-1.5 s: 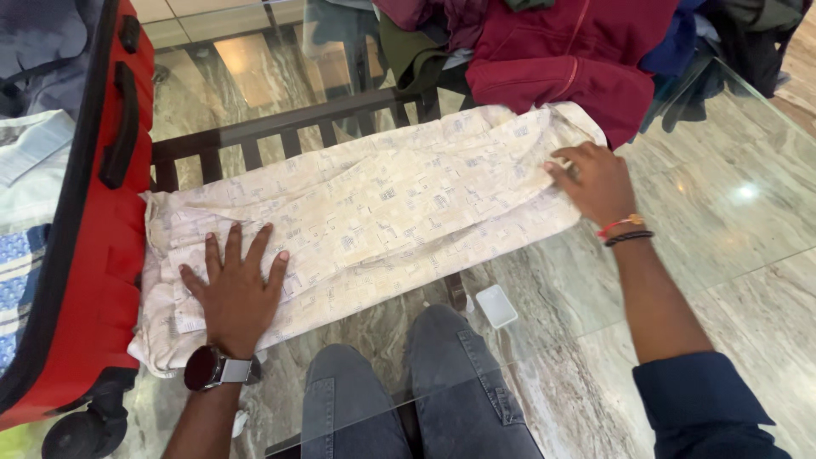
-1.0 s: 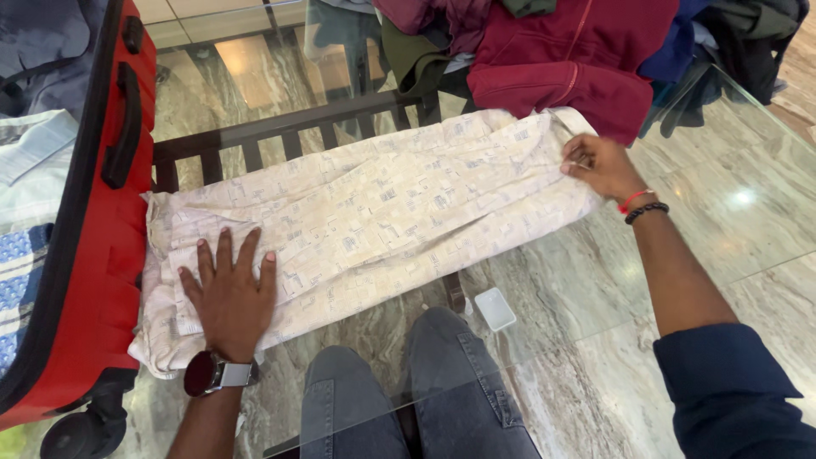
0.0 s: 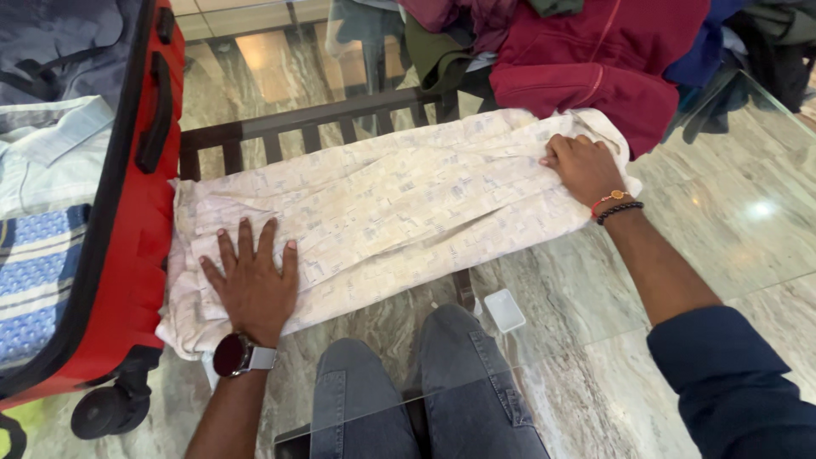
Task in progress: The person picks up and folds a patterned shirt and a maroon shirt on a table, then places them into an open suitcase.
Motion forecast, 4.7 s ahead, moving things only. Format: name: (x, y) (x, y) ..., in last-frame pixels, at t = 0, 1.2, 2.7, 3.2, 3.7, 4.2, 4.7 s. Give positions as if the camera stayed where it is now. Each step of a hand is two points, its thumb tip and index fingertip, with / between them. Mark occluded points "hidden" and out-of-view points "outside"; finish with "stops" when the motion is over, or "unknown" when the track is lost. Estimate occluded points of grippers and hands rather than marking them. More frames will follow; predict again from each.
cream patterned shirt: (398, 219) (404, 214) (457, 228) (462, 220) (458, 222) (451, 221) (449, 222)
left hand: (290, 246)/(270, 221) (277, 242)/(250, 218) (180, 376)/(202, 322) (279, 281)/(261, 247) (248, 206)/(233, 202) (225, 196)/(222, 170) (206, 166)/(205, 157)
right hand: (541, 159)/(554, 153) (522, 134)/(533, 123) (597, 185)/(599, 160) stops

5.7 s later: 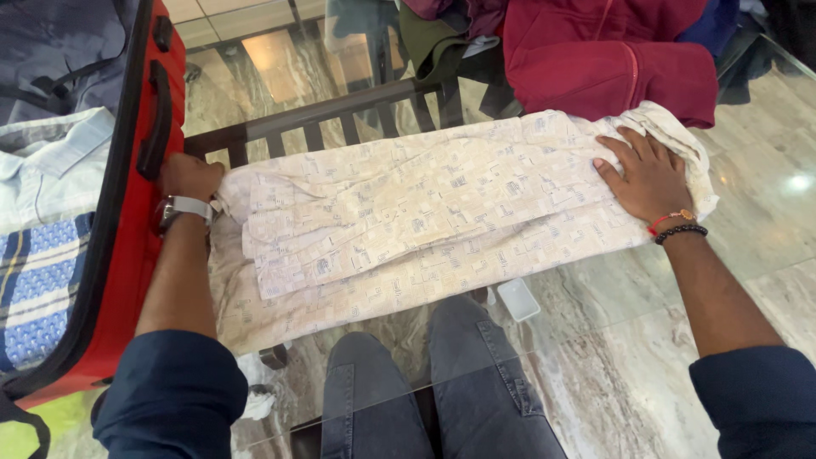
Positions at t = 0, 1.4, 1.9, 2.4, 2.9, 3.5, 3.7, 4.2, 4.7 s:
cream patterned shirt: (449, 214) (453, 212) (457, 211) (425, 216) (483, 184) (500, 203) (490, 193) (502, 208) (499, 209)
left hand: (223, 168)/(210, 180) (280, 227)/(235, 212) (272, 231)/(264, 210) (198, 197)/(185, 154) (543, 108)/(526, 76) (509, 170)/(519, 163) (560, 169)/(601, 152) (465, 180)/(477, 159) (489, 215)/(489, 167)
right hand: (597, 166)/(601, 140) (593, 168)/(597, 142) (438, 186)/(441, 145) (347, 188)/(363, 167) (480, 152)/(448, 149) (553, 154)/(519, 154) (553, 153)/(518, 153) (635, 155)/(600, 152) (567, 199)/(574, 190)

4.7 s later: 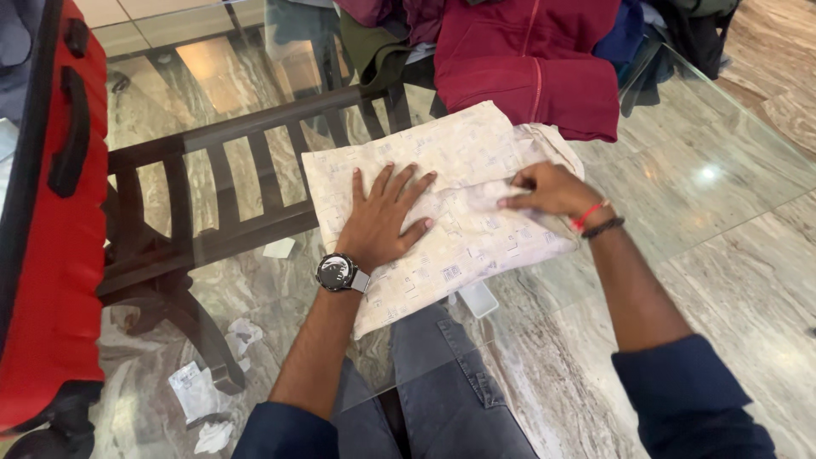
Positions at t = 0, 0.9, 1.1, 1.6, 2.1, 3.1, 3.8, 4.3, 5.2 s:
cream patterned shirt: (442, 214) (432, 216) (434, 215) (435, 214) (440, 215) (408, 227) (464, 167) (485, 200) (475, 207)
left hand: (431, 221)/(428, 173) (419, 221)/(413, 171) (419, 221)/(413, 171) (421, 220)/(432, 190) (359, 195)/(337, 175) (296, 208)/(289, 183) (500, 122)/(481, 77) (505, 231)/(500, 197) (422, 180)/(394, 162)
right hand: (507, 200)/(513, 191) (492, 162)/(517, 141) (501, 149)/(513, 126) (514, 153)/(502, 151) (520, 163)/(504, 152) (425, 187)/(432, 162) (478, 155)/(461, 146) (517, 155)/(508, 124) (494, 162)/(497, 141)

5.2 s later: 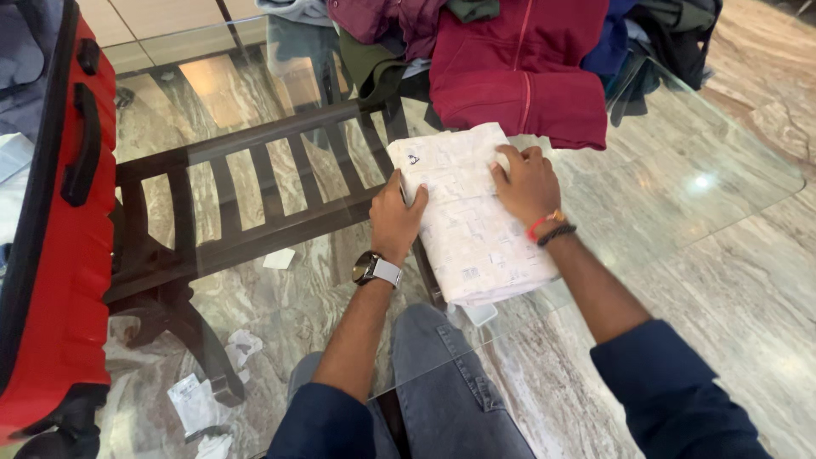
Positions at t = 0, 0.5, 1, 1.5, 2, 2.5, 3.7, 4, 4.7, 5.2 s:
cream patterned shirt: (474, 214) (466, 210) (468, 210) (327, 161) (336, 266) (325, 271) (308, 265) (308, 270) (304, 277) outside
left hand: (422, 187)/(395, 170) (426, 187)/(397, 170) (441, 201)/(412, 195) (371, 215)/(377, 182) (264, 245)/(266, 258) (227, 259)/(221, 275) (220, 289)/(215, 276) (220, 300)/(204, 310) (240, 323)/(240, 266) outside
right hand: (492, 170)/(495, 150) (492, 149)/(475, 134) (448, 194)/(462, 162) (439, 149)/(385, 147) (377, 208)/(392, 179) (383, 196)/(389, 188) (380, 207)/(387, 184) (383, 229)/(398, 187) (376, 235)/(360, 197) (74, 55)/(40, 8)

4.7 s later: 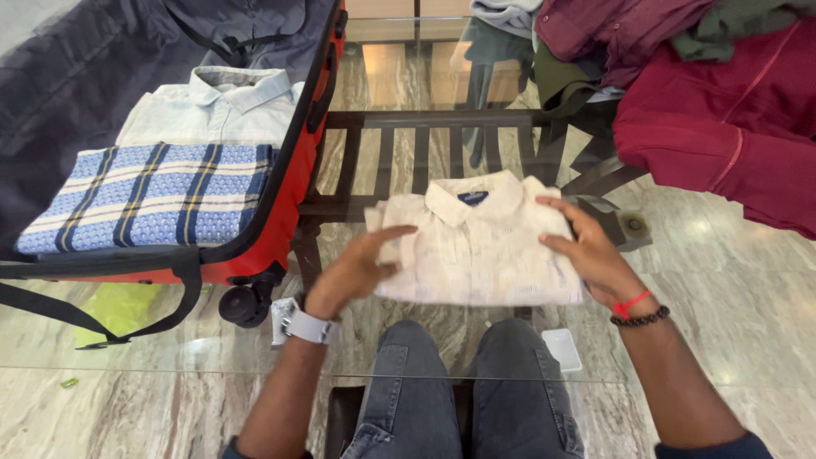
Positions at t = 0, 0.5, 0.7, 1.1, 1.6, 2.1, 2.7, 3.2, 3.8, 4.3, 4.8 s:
cream patterned shirt: (474, 249) (285, 42) (215, 53) (232, 105) (226, 104) stops
maroon button-up shirt: (618, 32) (618, 32) (618, 32) (618, 32) (618, 32) (618, 32) (618, 32) (618, 32) (616, 17) (534, 164) (478, 170)
left hand: (398, 268)/(414, 222) (163, 49)/(181, 1) (107, 63)/(127, 29) (166, 109)/(164, 84) (262, 148)/(242, 101) (257, 149)/(229, 100) (448, 170)/(456, 149) (461, 188)/(457, 167) (460, 187)/(456, 165) (459, 184)/(457, 147) (380, 176)/(383, 159)
right hand: (538, 237)/(534, 199) (384, 25)/outside (294, 44)/(285, 5) (298, 88)/(293, 75) (284, 161)/(250, 133) (263, 162)/(295, 146) (447, 182)/(448, 159) (599, 102)/(617, 71) (664, 7)/outside (466, 246)/(425, 212) (581, 194)/(600, 158)

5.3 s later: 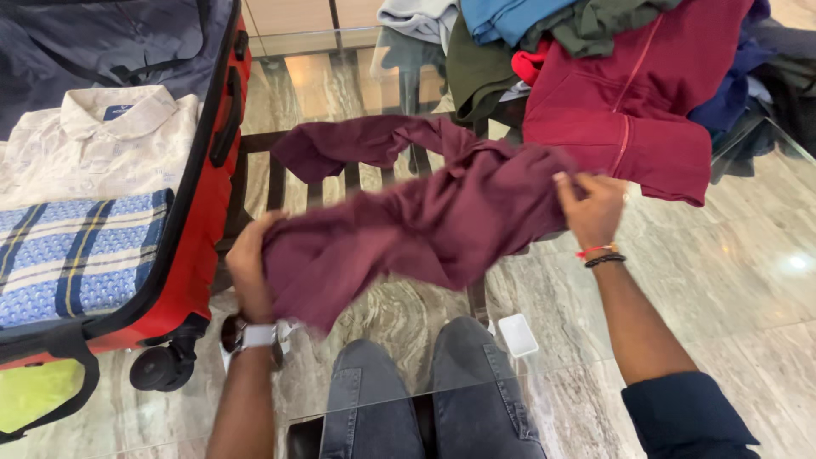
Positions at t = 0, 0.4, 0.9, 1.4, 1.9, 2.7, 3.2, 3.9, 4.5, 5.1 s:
maroon button-up shirt: (421, 227) (427, 225) (475, 313) (466, 311) (437, 297) (433, 288) (428, 287) (431, 291) (430, 263) (422, 241)
left hand: (280, 241)/(283, 216) (262, 273)/(262, 235) (251, 404)/(322, 373) (365, 328)/(340, 281) (305, 235)/(313, 230) (308, 227)/(312, 212) (282, 216)/(280, 211) (316, 262)/(284, 238) (330, 198)/(305, 172) (337, 156)/(332, 141)
right hand: (557, 178)/(573, 189) (644, 167)/(649, 165) (703, 254)/(690, 242) (583, 249)/(585, 253) (547, 187)/(554, 181) (571, 168)/(577, 163) (566, 177)/(574, 179) (548, 193)/(560, 174) (531, 165)/(557, 141) (532, 140)/(536, 133)

